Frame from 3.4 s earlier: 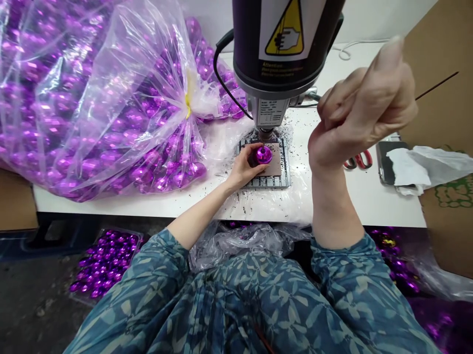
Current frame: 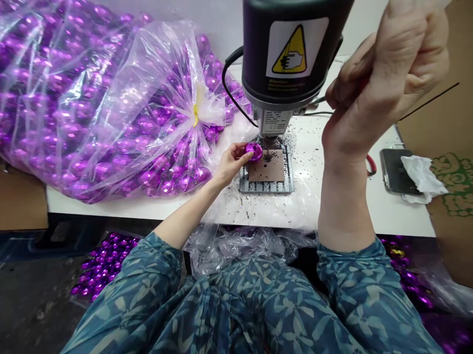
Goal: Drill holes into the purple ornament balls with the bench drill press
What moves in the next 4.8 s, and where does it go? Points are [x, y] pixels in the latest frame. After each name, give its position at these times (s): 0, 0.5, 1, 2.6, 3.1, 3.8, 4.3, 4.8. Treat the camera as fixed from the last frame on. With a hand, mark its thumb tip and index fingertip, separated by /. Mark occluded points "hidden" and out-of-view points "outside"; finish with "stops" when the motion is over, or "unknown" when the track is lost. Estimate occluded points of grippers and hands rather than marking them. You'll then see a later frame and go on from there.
shiny purple ornament ball: [254, 152] [265, 158] [268, 161] [242, 241] [235, 241] hidden hidden hidden
shiny purple ornament ball: hidden hidden hidden hidden hidden [225, 127] [247, 156] [249, 160]
left hand: [254, 152]/[249, 145] [267, 166]/[260, 151] [271, 172]/[265, 153] [249, 251]/[254, 238] [244, 199]/[248, 200] [232, 133]/[227, 120] [248, 153]/[248, 148] [243, 156]/[245, 150]
right hand: outside/[370, 62] [411, 2]/[362, 55] [394, 43]/[351, 98] outside/[366, 19] outside/[372, 22] outside/[358, 15] outside/[380, 37] outside/[384, 45]

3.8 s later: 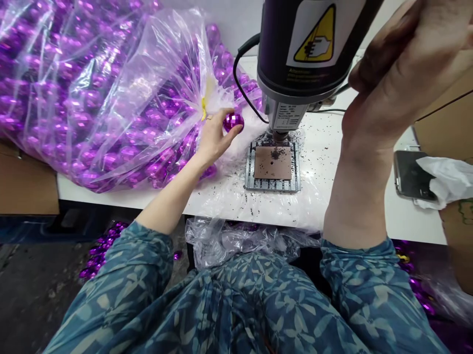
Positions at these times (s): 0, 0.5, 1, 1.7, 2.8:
shiny purple ornament ball: [234, 122] [255, 152] [257, 156] [269, 156] [274, 159]
drill press feed lever: [343, 88] [343, 90] [344, 92] [343, 92] [340, 100]
left hand: [241, 128]/[236, 115] [257, 149]/[256, 144] [251, 152]/[253, 146] [271, 162]/[264, 149] [280, 168]/[273, 150]
right hand: outside outside/[421, 23] outside/[425, 32] outside/[405, 38] [417, 1]/[368, 76]

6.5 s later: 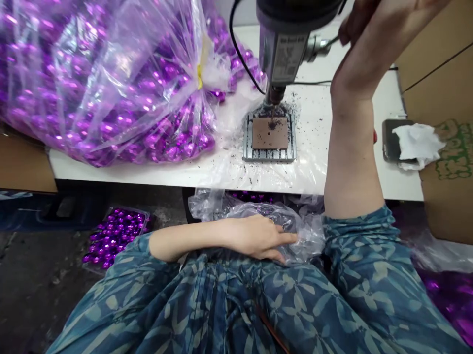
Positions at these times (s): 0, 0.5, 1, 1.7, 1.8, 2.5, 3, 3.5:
shiny purple ornament ball: hidden hidden hidden [243, 120] [244, 123] [264, 121] [270, 126] [273, 128]
drill press feed lever: hidden [340, 26] [339, 18] [338, 25] [337, 25] [339, 30] [339, 32] [335, 34]
left hand: [281, 257]/[296, 234] [225, 105]/[229, 96] [225, 91]/[230, 81] [237, 111]/[241, 111] [238, 112]/[244, 115] [264, 121]/[257, 110] [272, 134]/[267, 118] [276, 138]/[271, 120]

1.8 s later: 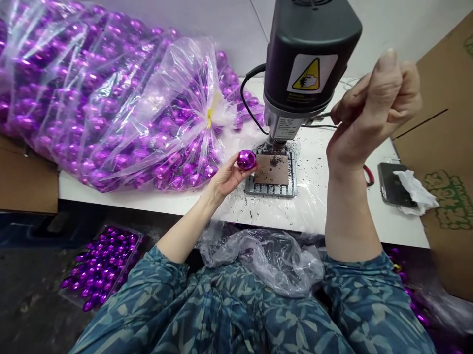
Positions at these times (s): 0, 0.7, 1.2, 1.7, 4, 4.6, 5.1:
shiny purple ornament ball: [246, 160] [265, 159] [271, 163] [274, 166] hidden hidden hidden
shiny purple ornament ball: hidden hidden hidden hidden hidden [238, 122] [245, 155]
left hand: [242, 152]/[247, 153] [265, 160]/[259, 148] [273, 170]/[268, 155] [276, 175]/[271, 158] [248, 207]/[255, 208] [241, 129]/[245, 123] [247, 156]/[242, 144]
right hand: [404, 57]/[369, 103] [392, 63]/[359, 98] [391, 66]/[361, 93] [377, 84]/[351, 118] [377, 57]/[350, 99] [393, 57]/[365, 99] [395, 60]/[364, 96]

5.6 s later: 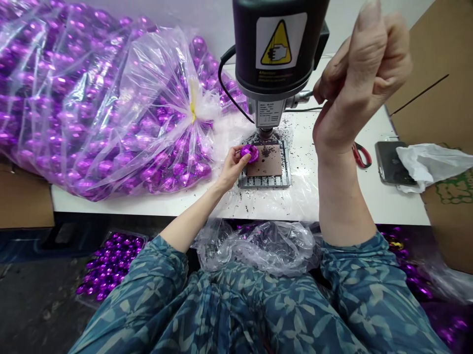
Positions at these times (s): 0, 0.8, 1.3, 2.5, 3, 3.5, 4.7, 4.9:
shiny purple ornament ball: [250, 154] [265, 156] [265, 156] [245, 233] hidden hidden hidden hidden
left hand: [251, 154]/[246, 148] [271, 166]/[262, 148] [270, 165]/[263, 148] [246, 244]/[250, 228] [219, 137]/[229, 133] [217, 132]/[210, 113] [258, 155]/[254, 149] [258, 152]/[256, 144]
right hand: [375, 15]/[340, 69] [374, 22]/[339, 63] [350, 81]/[335, 122] outside/[347, 40] outside/[353, 52] outside/[346, 59] outside/[341, 65] outside/[340, 64]

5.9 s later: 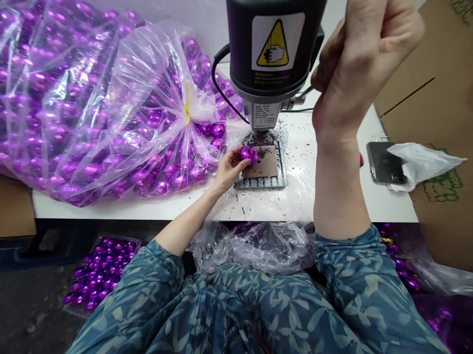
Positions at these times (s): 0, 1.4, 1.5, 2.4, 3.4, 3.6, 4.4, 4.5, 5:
shiny purple ornament ball: [249, 155] [260, 156] [261, 156] [252, 159] hidden hidden hidden hidden hidden
shiny purple ornament ball: hidden hidden hidden hidden [218, 131] [218, 133] [252, 153] [253, 154] [258, 156]
drill press feed lever: [307, 90] [300, 102] [300, 103] [304, 97] stops
left hand: [250, 159]/[245, 147] [264, 164]/[258, 148] [264, 164]/[258, 148] [261, 165]/[250, 150] [225, 140]/[220, 128] [219, 133]/[216, 119] [256, 158]/[249, 142] [258, 159]/[251, 142] [262, 164]/[254, 148]
right hand: outside/[352, 42] [341, 87]/[327, 128] [336, 98]/[328, 133] [360, 20]/[348, 84] [364, 10]/[334, 62] [369, 13]/[335, 64] [371, 25]/[333, 58] [370, 28]/[332, 59] [363, 30]/[334, 59]

